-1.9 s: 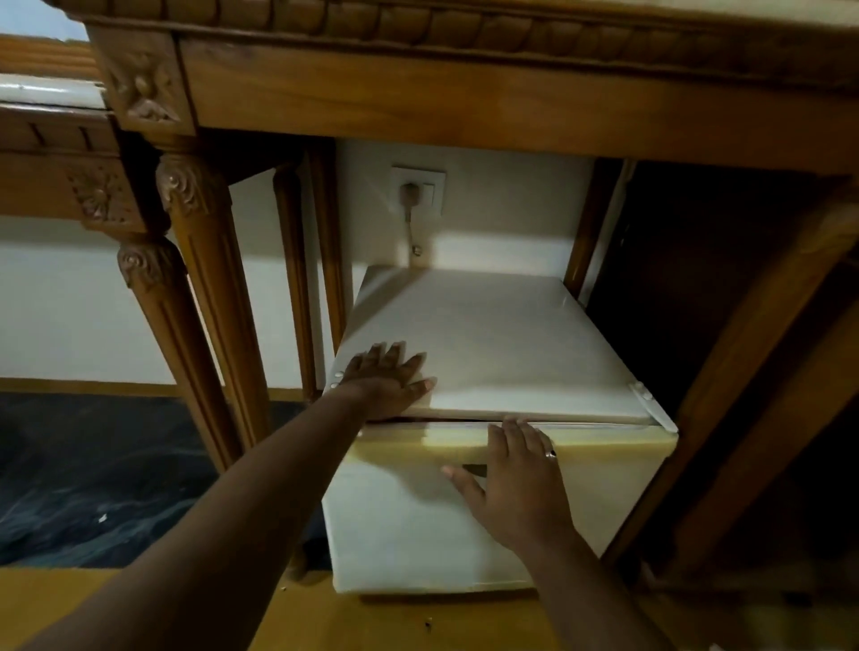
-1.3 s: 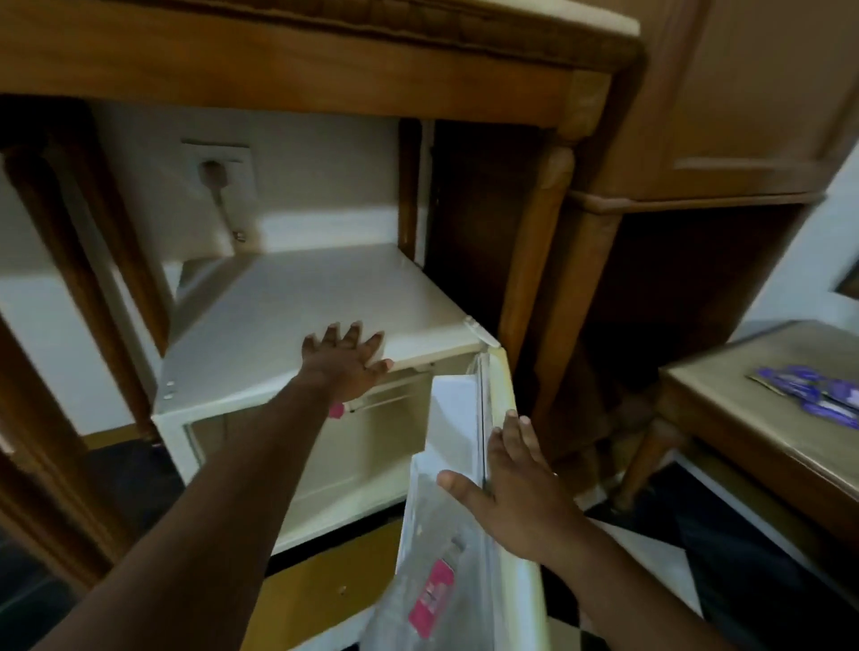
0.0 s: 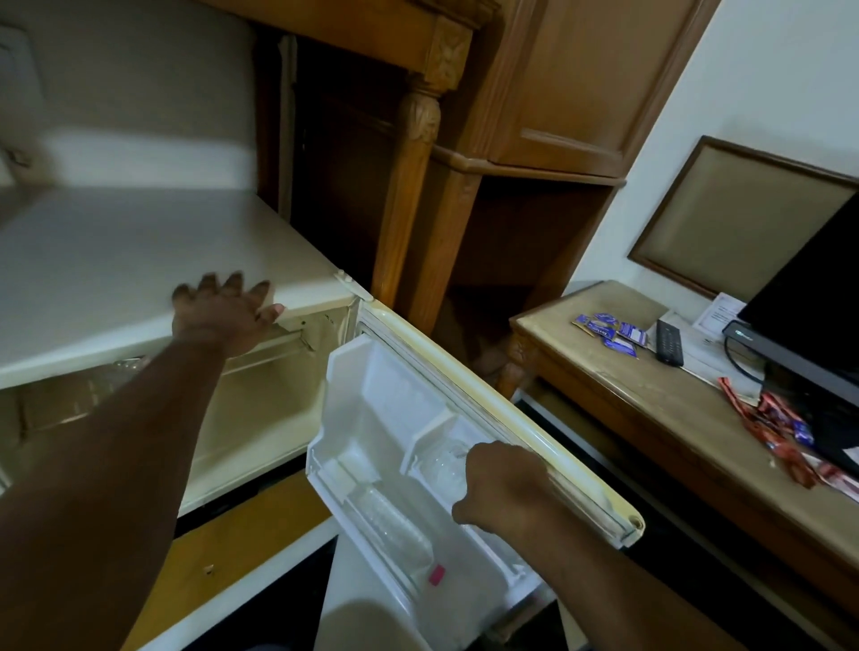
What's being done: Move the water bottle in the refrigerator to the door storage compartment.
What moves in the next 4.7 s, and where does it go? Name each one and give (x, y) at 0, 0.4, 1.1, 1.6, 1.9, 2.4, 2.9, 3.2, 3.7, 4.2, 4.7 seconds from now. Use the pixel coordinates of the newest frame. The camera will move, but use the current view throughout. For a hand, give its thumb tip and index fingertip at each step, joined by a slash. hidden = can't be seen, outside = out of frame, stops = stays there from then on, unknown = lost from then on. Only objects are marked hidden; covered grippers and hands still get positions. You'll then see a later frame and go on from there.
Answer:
clear water bottle with pink cap: (454, 472) (478, 432) (360, 434) (350, 441) (340, 438) stops
clear water bottle with pink cap: (393, 532) (393, 532) (393, 532) (393, 532) (393, 532) (393, 532) (401, 544) (394, 513) (355, 474) (350, 466) (356, 466)
right hand: (453, 507)/(479, 479) (484, 417)/(482, 399) (344, 429)/(344, 422) (357, 459)/(348, 424) (329, 431)/(359, 412) (365, 474)/(379, 449) (399, 540)/(416, 507) (408, 516)/(412, 504) (357, 459)/(365, 445) (355, 446)/(370, 437) (322, 466)/(373, 426)

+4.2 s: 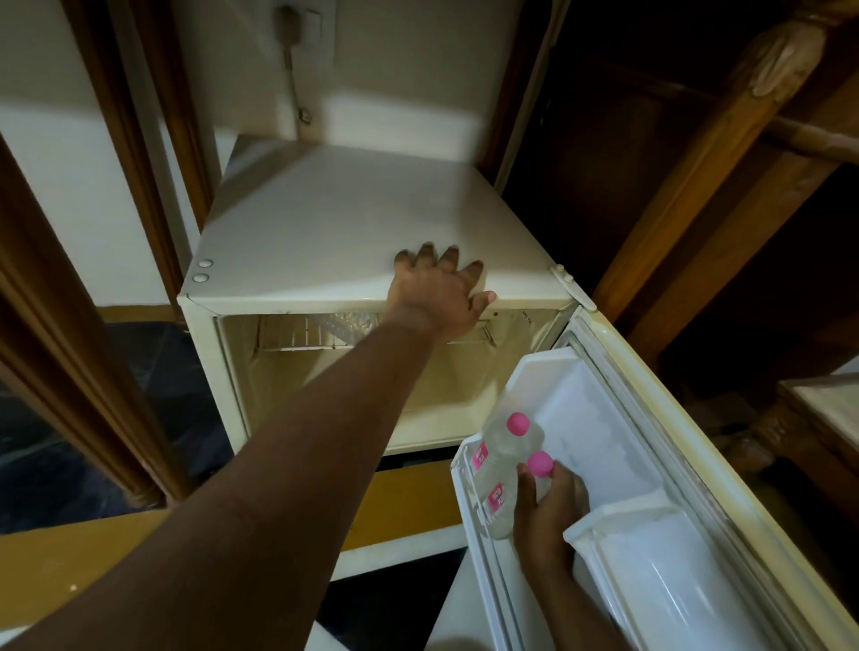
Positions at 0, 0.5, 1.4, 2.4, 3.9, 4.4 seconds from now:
white mini fridge door: (624, 510) (624, 510) (624, 510) (624, 510) (624, 510) (669, 598)
clear water bottle with pink cap: (353, 326) (353, 326) (352, 328) (473, 458) (554, 552) (563, 568)
left hand: (489, 291)/(473, 258) (486, 294)/(471, 260) (359, 262)/(350, 232) (421, 279)/(403, 258) (446, 279)/(425, 254) (446, 284)/(424, 264)
right hand: (525, 475)/(543, 471) (489, 489)/(556, 464) (356, 337)/(383, 329) (496, 418)/(505, 399) (555, 489)/(555, 482) (593, 442)/(622, 365)

